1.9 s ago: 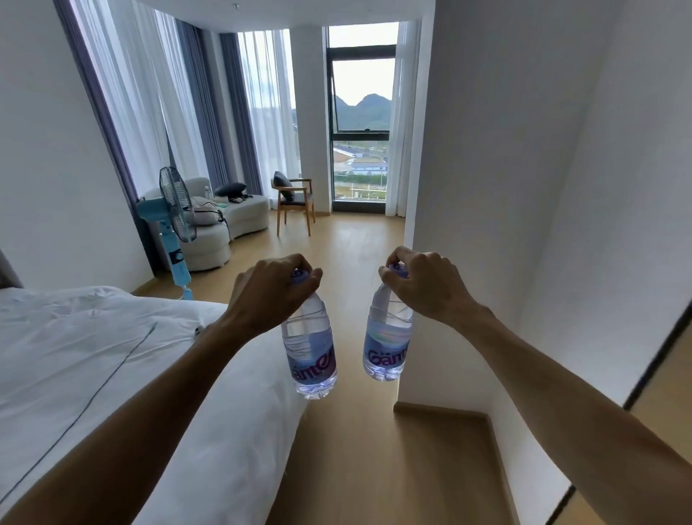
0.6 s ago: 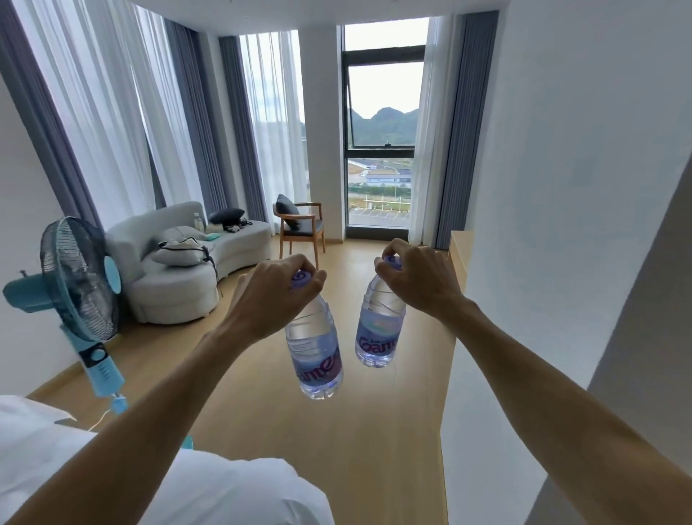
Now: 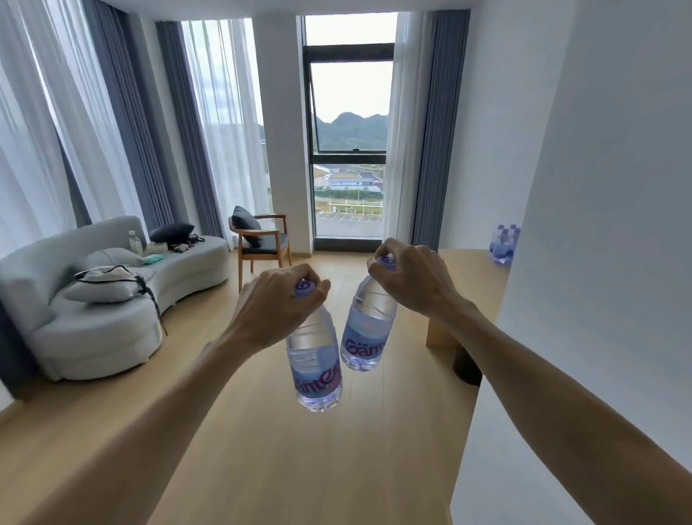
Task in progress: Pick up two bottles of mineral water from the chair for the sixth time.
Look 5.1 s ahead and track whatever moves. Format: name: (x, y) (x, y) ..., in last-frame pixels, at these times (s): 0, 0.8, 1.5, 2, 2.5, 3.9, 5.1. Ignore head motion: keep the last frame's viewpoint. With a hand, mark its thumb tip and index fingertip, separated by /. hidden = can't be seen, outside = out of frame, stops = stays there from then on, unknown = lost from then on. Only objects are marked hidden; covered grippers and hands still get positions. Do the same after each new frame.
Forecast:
water bottle with blue label: (314, 353) (357, 234) (398, 214) (444, 213) (481, 221) (497, 213) hidden
water bottle with blue label: (369, 319) (388, 234) (421, 216) (464, 219) (499, 227) (501, 217) hidden
left hand: (329, 281)/(315, 292) (363, 206)/(356, 211) (406, 195)/(401, 200) (453, 198)/(449, 202) (491, 211)/(485, 213) (523, 212)/(521, 214) (410, 263)/(416, 271)
right hand: (371, 260)/(379, 259) (387, 203)/(392, 205) (425, 196)/(429, 199) (472, 204)/(475, 208) (510, 218)/(511, 221) (534, 207)/(535, 211) (413, 233)/(407, 243)

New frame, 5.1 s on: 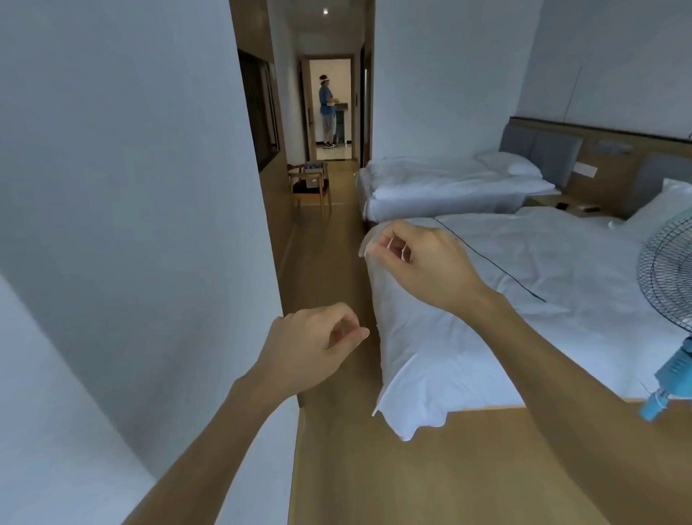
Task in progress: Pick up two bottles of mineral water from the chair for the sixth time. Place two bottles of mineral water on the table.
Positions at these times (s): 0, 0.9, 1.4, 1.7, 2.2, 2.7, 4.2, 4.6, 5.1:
left hand: (368, 330)/(358, 329) (370, 187)/(364, 191) (347, 164)/(343, 169) (337, 151)/(334, 156) (339, 141)/(337, 145) (336, 134)/(334, 136) (329, 131)/(328, 132) stops
right hand: (371, 245)/(380, 251) (375, 159)/(379, 163) (350, 146)/(353, 150) (341, 136)/(343, 139) (343, 131)/(345, 134) (340, 127)/(341, 129) (331, 126)/(333, 127) stops

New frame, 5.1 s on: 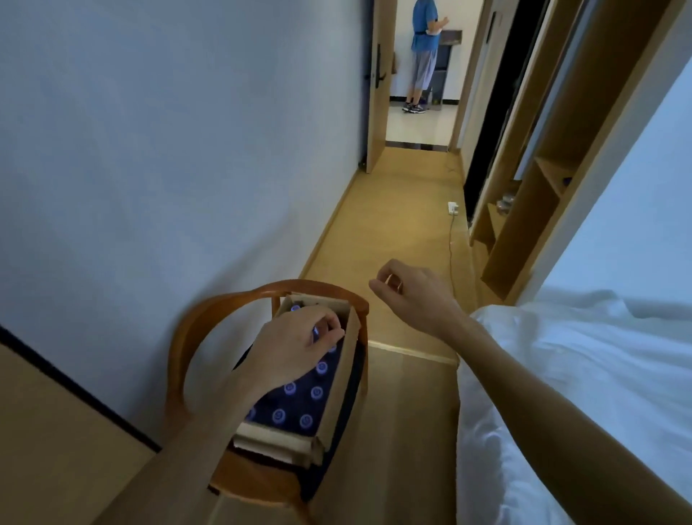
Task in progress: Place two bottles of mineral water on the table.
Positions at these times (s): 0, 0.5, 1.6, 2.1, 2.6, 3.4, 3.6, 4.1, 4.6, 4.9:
water bottle with colorful label: hidden hidden (299, 333) (304, 338) (302, 316) (266, 281) (232, 273) outside hidden hidden
water bottle with blue label: hidden hidden (317, 321) (321, 323) (328, 306) (290, 244) (256, 231) (103, 350) hidden hidden
left hand: (343, 328)/(342, 329) (310, 281)/(311, 284) (298, 329)/(293, 331) (310, 335)/(305, 337) (300, 311)/(293, 315) (232, 251)/(222, 260) (184, 231)/(175, 243) unknown
right hand: (371, 281)/(377, 282) (329, 252)/(333, 255) (315, 321)/(314, 320) (315, 331)/(319, 326) (324, 303)/(326, 300) (265, 223)/(265, 223) (222, 202)/(223, 203) outside unknown

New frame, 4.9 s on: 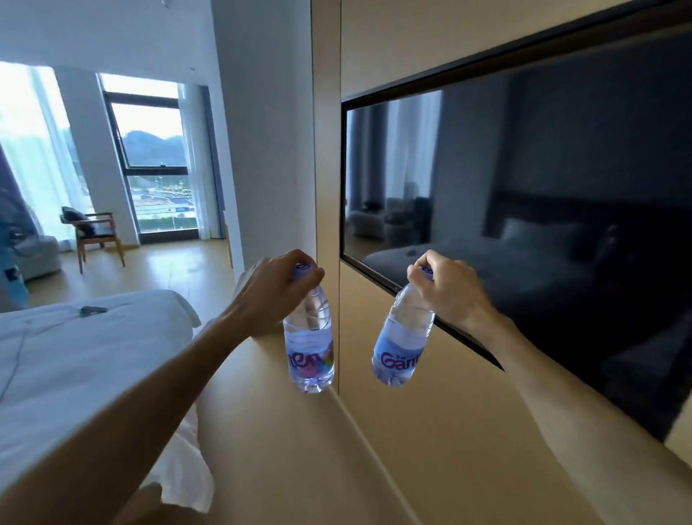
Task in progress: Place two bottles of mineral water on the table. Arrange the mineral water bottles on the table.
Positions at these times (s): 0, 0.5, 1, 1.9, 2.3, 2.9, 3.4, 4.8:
water bottle with colorful label: (308, 334) (270, 261) (235, 235) (225, 209) (204, 209) (181, 200) (172, 194) (159, 188)
water bottle with blue label: (403, 331) (325, 257) (274, 236) (251, 211) (226, 210) (201, 202) (189, 197) (174, 191)
left hand: (320, 266)/(313, 268) (269, 219)/(260, 219) (238, 201)/(229, 205) (219, 187)/(214, 188) (201, 189)/(197, 190) (178, 183)/(175, 184) (170, 181)/(166, 182) (157, 178)/(155, 179)
right hand: (414, 269)/(419, 276) (325, 217)/(328, 221) (274, 206)/(276, 209) (248, 189)/(250, 192) (223, 191)/(224, 193) (199, 185)/(200, 187) (186, 183)/(187, 185) (172, 181)/(174, 182)

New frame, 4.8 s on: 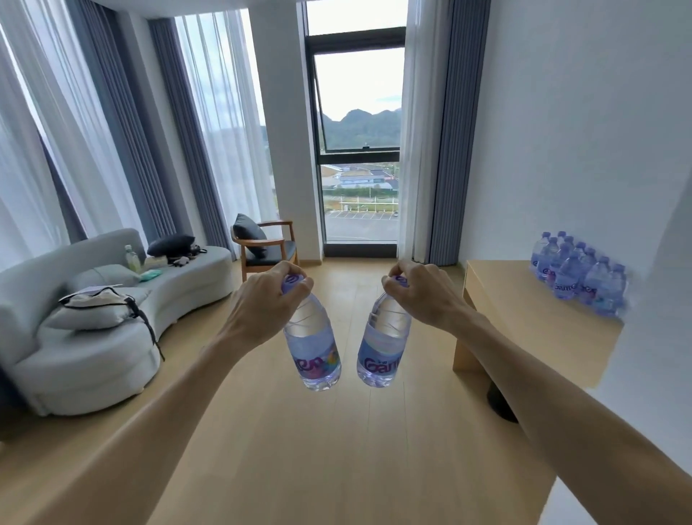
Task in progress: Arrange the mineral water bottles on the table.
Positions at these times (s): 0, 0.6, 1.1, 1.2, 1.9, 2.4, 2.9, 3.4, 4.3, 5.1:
water bottle with colorful label: (310, 338) (344, 265) (376, 227) (386, 226) (464, 230) (513, 241) (550, 259) (571, 272) stops
water bottle with blue label: (384, 337) (394, 270) (415, 233) (424, 234) (497, 238) (540, 257) (577, 278) (586, 288) stops
left hand: (309, 276)/(304, 278) (345, 224)/(342, 227) (382, 198)/(379, 202) (391, 198)/(389, 202) (471, 209)/(469, 211) (520, 228)/(516, 228) (560, 246)/(560, 249) (583, 260)/(584, 263) (580, 246)/(586, 248) (555, 211)/(557, 211)
right hand: (384, 276)/(391, 280) (394, 231)/(398, 235) (419, 206)/(422, 211) (428, 207)/(432, 211) (502, 217)/(505, 221) (551, 238)/(553, 243) (592, 258)/(594, 262) (598, 268)/(605, 274) (611, 250)/(613, 260) (585, 223)/(585, 228)

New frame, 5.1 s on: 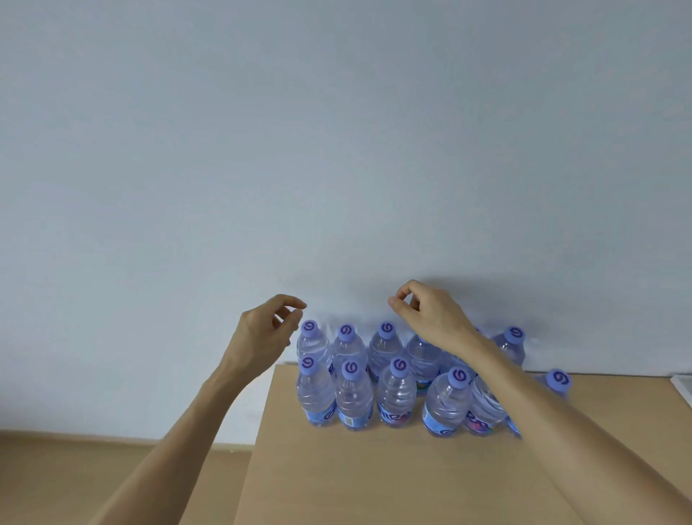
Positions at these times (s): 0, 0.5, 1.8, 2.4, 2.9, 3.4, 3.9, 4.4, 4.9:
left hand: (296, 314)/(304, 310) (311, 323)/(311, 316) (311, 332)/(309, 320) (357, 331)/(357, 313) (380, 363)/(387, 342) (385, 335)/(385, 319) (385, 333)/(387, 318) (403, 332)/(403, 313) (473, 342)/(467, 323)
right hand: (392, 298)/(398, 304) (337, 339)/(335, 318) (332, 333)/(351, 318) (417, 345)/(415, 323) (423, 344)/(416, 321) (419, 342)/(418, 320) (416, 340)/(419, 320) (443, 324)/(441, 309) (511, 346)/(504, 323)

